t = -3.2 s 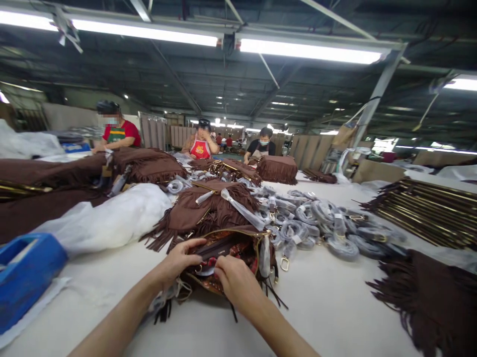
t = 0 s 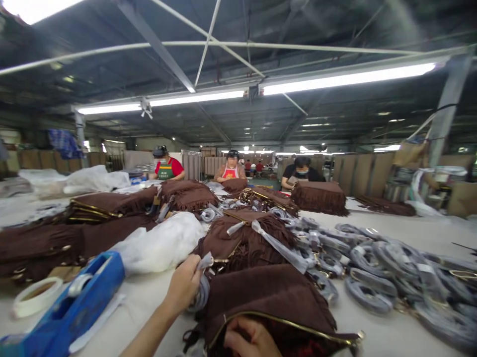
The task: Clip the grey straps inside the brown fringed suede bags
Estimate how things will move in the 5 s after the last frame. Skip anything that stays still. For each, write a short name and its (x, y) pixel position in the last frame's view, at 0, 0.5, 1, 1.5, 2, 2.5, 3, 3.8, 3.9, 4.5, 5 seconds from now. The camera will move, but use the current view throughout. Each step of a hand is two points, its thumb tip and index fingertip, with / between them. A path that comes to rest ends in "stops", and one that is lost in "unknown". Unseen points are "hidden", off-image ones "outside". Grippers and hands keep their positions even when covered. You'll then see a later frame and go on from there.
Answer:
coiled grey strap with gold clasp: (200, 291) (207, 296) (210, 292) (212, 299) (217, 300) (207, 299) (206, 310) (193, 318) (190, 317) stops
thin plastic loop fastener: (224, 318) (228, 300) (234, 297) (230, 292) (231, 296) (234, 292) (228, 304) (242, 308) (238, 290) (229, 312) (233, 305)
left hand: (207, 264)/(201, 274) (207, 271)/(218, 251) (219, 279)/(217, 284) (217, 286)/(217, 292) (218, 291)/(221, 302) (221, 305)/(223, 314) (227, 298)/(227, 311) (243, 310)/(239, 332) (238, 301)/(233, 325) (227, 288)/(221, 305) (232, 306)/(231, 320)
right hand: (224, 338)/(224, 345) (226, 314)/(226, 327) (231, 305)/(232, 320) (225, 307)/(227, 327) (229, 310)/(232, 331) (231, 305)/(231, 325) (228, 307)/(230, 328) (261, 278)/(248, 279) (266, 272)/(253, 274) (242, 291)/(241, 294) (236, 300)/(236, 303)

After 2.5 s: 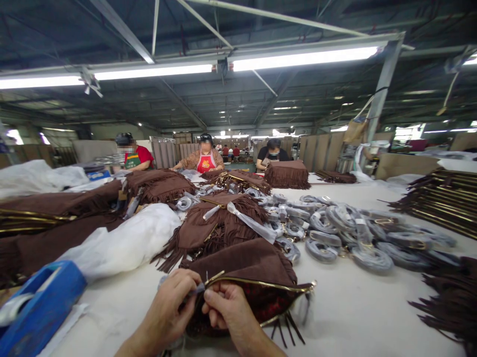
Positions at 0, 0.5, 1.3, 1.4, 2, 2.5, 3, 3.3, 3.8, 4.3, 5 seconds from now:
coiled grey strap with gold clasp: (179, 290) (178, 300) (161, 315) (158, 314) (154, 319) (154, 317) (156, 316) (157, 314) (164, 321) (170, 277) (241, 337)
thin plastic loop fastener: (206, 277) (201, 289) (213, 290) (210, 274) (200, 298) (204, 290) (205, 293) hidden hidden hidden hidden
left hand: (193, 292)/(196, 300) (200, 283)/(201, 295) (213, 293)/(212, 313) (208, 285)/(206, 308) (197, 275)/(194, 292) (204, 291)/(204, 304) (203, 292)/(199, 314) (204, 296)/(198, 318) (190, 267)/(196, 268) (136, 259)/(139, 255) (203, 281)/(206, 294)
right hand: (203, 290)/(206, 307) (200, 292)/(205, 310) (229, 259)/(218, 262) (234, 252)/(224, 256) (211, 275)/(213, 277) (206, 285)/(208, 286) (207, 292)/(205, 299) (207, 293)/(203, 310) (183, 339)/(179, 341) (193, 289)/(187, 284) (257, 340)/(245, 344)

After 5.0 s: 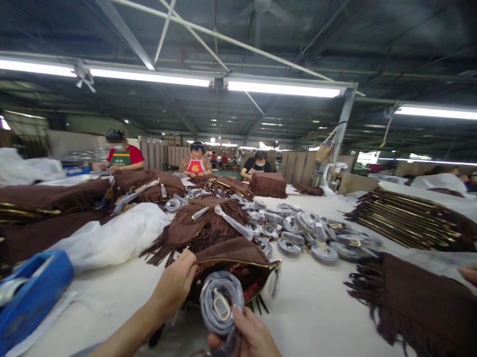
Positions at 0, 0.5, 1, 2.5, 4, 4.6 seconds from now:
brown fringed suede bag: (227, 270) (224, 273) (213, 275) (209, 283) hidden hidden
brown fringed suede bag: (207, 222) (207, 222) (207, 222) (207, 222) (207, 222) (206, 233)
left hand: (194, 263)/(196, 274) (196, 269)/(201, 276) (192, 309)/(204, 317) (249, 310)/(252, 309) (183, 230)/(187, 228) (185, 252)/(190, 236)

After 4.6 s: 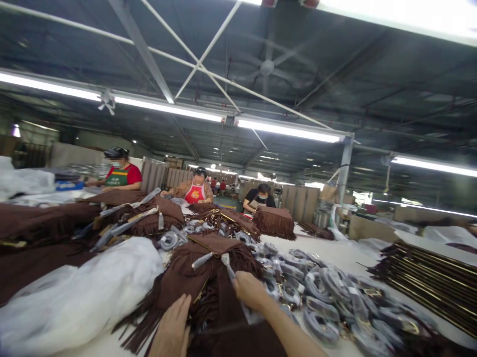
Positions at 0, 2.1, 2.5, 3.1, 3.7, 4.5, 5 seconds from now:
brown fringed suede bag: (216, 297) hidden hidden outside stops
left hand: (180, 323)/(191, 298) outside outside outside outside outside outside

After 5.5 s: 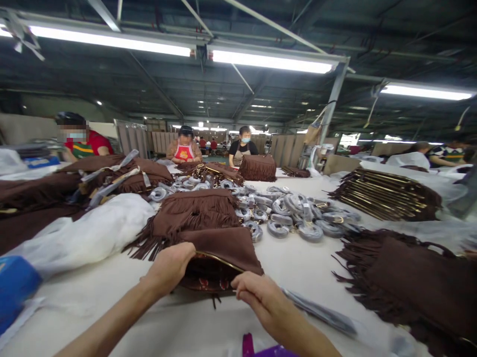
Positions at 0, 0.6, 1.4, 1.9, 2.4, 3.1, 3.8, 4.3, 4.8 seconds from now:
brown fringed suede bag: (216, 260) (212, 257) (201, 260) (202, 260) (201, 259) (200, 258) (202, 256) (219, 253) (221, 245)
coiled grey strap with gold clasp: (253, 231) (253, 231) (253, 231) (253, 231) (253, 231) (253, 231) (253, 231) (253, 229) (250, 206)
thin plastic loop fastener: (233, 290) (225, 252) hidden hidden hidden hidden hidden hidden hidden
left hand: (189, 254)/(190, 266) (190, 246)/(196, 250) (238, 261)/(247, 259) (241, 251)/(244, 248) unknown
right hand: (240, 292)/(238, 305) (230, 252)/(228, 264) (243, 241)/(243, 250) (249, 238)/(246, 246) (249, 245)/(245, 251) (248, 253)/(245, 255) (249, 257)/(244, 255) (246, 262)/(242, 265) (245, 264)/(241, 265)

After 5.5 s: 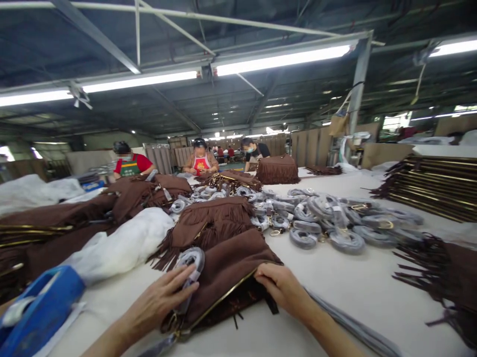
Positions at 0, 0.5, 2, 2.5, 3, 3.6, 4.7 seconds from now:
brown fringed suede bag: (224, 278) (230, 273) hidden hidden (206, 281) stops
coiled grey strap with gold clasp: (189, 273) (200, 296) hidden hidden (213, 275) (207, 291) (210, 310)
left hand: (174, 288)/(195, 281) (218, 253)/(216, 273) unknown
right hand: (259, 276)/(259, 286) (250, 287)/(248, 295) unknown

